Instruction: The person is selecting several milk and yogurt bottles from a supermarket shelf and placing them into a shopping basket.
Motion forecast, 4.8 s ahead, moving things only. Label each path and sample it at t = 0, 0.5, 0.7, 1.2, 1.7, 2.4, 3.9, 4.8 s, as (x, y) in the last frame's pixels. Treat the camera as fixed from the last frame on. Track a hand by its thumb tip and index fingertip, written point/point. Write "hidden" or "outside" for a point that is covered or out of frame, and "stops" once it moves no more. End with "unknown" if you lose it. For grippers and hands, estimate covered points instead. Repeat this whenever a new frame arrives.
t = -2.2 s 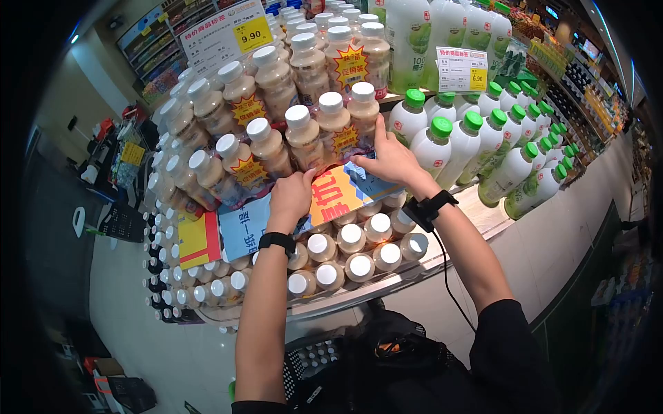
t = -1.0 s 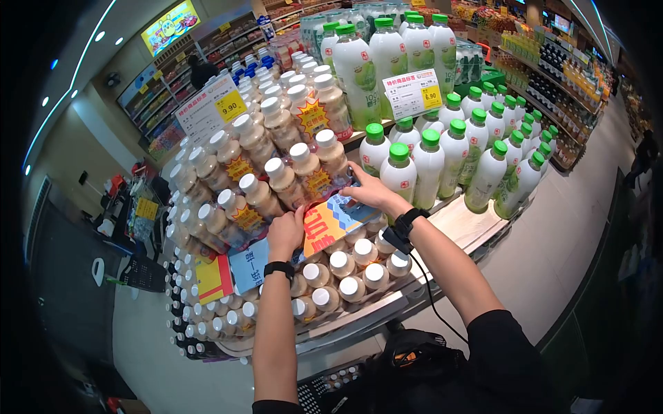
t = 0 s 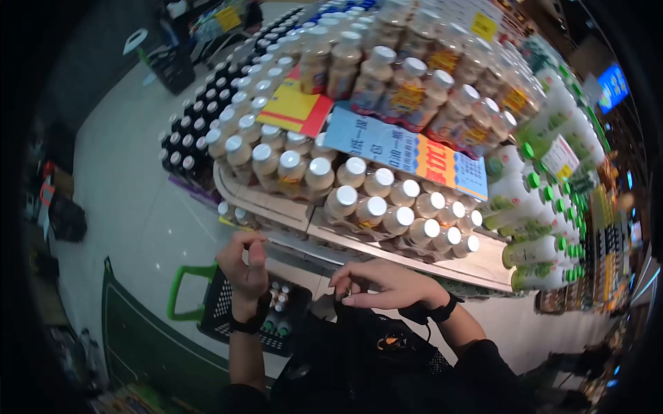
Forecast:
three-pack of beige yogurt drink bottles: hidden (273, 289) (273, 289) (278, 286) (281, 291) (261, 312) (447, 88) (417, 95)
left hand: (248, 232)/(252, 233) (262, 326)/(268, 330) (260, 302)/(266, 305) (275, 289)/(272, 291) (278, 295)/(271, 296) (258, 321)/(248, 313) (447, 64)/(435, 44) (407, 102)/(382, 84)
right hand: (342, 293)/(335, 278) (268, 308)/(268, 305) (268, 284)/(273, 283) (282, 282)/(277, 277) (282, 283)/(279, 281) (278, 303)/(263, 293) (503, 90)/(505, 79) (450, 129)/(464, 111)

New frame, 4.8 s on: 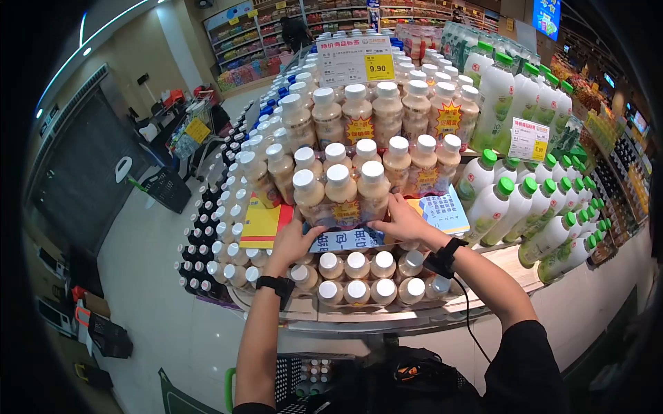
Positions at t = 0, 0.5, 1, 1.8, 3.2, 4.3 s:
three-pack of beige yogurt drink bottles: (342, 198) (347, 205) (361, 214) stops
left hand: (323, 225)/(303, 215) (308, 236)/(286, 210) (265, 384)/(262, 381) outside (330, 380)/(324, 378) unknown
right hand: (371, 223)/(382, 191) (375, 236)/(380, 208) (334, 375)/(315, 343) (309, 402)/(307, 394) (330, 374)/(325, 368) unknown

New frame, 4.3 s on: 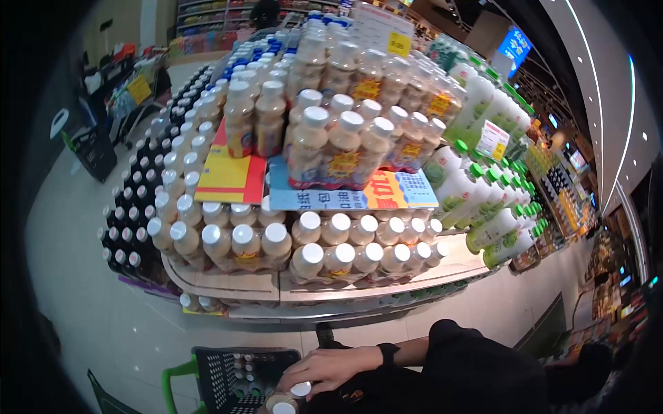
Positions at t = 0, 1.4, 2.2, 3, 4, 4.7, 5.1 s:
three-pack of beige yogurt drink bottles: hidden (464, 142) (441, 147) (434, 145) (431, 161) stops

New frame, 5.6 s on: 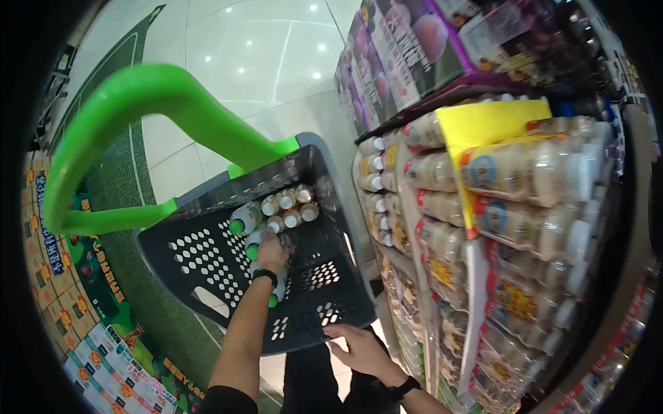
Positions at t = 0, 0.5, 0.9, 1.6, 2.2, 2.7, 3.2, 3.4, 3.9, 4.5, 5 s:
left hand: (284, 244)/(272, 226) (277, 222)/(277, 219) (285, 223)/(282, 222) unknown
right hand: (331, 340)/(328, 322) (327, 302)/(328, 287) (347, 316)/(351, 298) outside unknown

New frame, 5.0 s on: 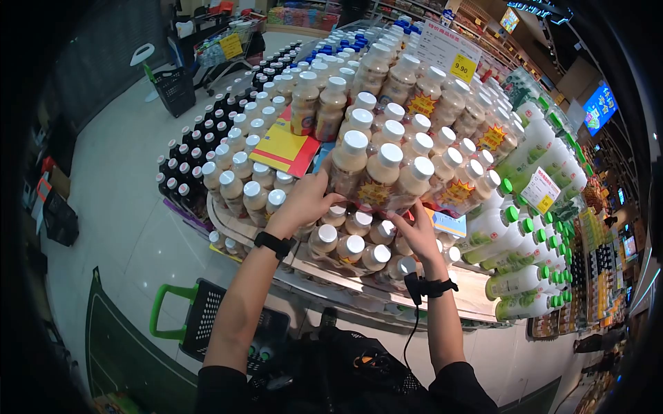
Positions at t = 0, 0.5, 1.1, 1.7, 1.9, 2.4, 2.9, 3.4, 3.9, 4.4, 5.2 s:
three-pack of beige yogurt drink bottles: (380, 177) (382, 172) (396, 164) (397, 154) (383, 146) (196, 288) (220, 282) (251, 259) (255, 241) (227, 239) (300, 108)
left hand: (337, 195)/(326, 159) (347, 190)/(333, 148) (366, 178)/(357, 148) (365, 171)/(361, 140) (327, 169)/(320, 125) (187, 306)/(167, 283) (213, 299)/(196, 279) (236, 272)/(221, 251) (240, 261)/(227, 234) (225, 262)/(183, 223) (293, 150)/(277, 130)
right hand: (389, 212)/(398, 192) (396, 207)/(408, 183) (424, 203)/(438, 171) (438, 203)/(466, 166) (416, 209)/(452, 156) (257, 322)/(257, 251) (250, 316)/(256, 261) (268, 291)/(284, 245) (275, 281)/(294, 235) (260, 240)/(278, 178) (253, 160)/(318, 92)

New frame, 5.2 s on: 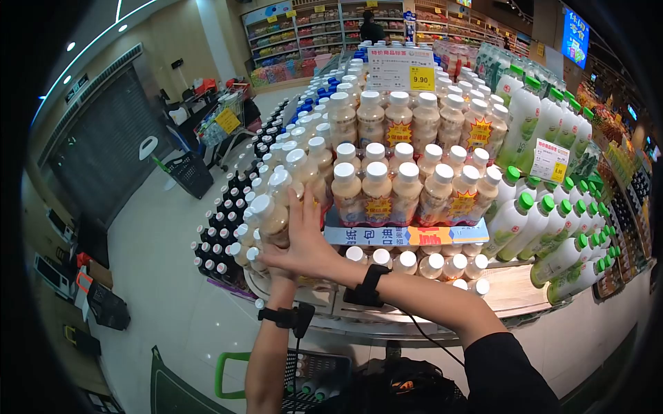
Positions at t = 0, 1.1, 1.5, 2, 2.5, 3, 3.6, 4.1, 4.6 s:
three-pack of beige yogurt drink bottles: (287, 200) (315, 212) (314, 222) (320, 232) (321, 235) (322, 233) (327, 245) (327, 245) hidden
left hand: (295, 234)/(279, 219) (317, 251)/(299, 224) (315, 266)/(300, 239) (312, 290)/(281, 250) (304, 291)/(285, 264) (312, 288)/(288, 258) (298, 391)/(289, 385) (315, 412)/(311, 411) (301, 372)/(291, 369)
right hand: (263, 254)/(295, 184) (301, 250)/(294, 214) (303, 267)/(308, 214) (316, 322)/(323, 264) (345, 350)/(337, 317) (342, 367)/(331, 343) (315, 371)/(307, 354) (290, 394)/(282, 383) (314, 378)/(312, 374)

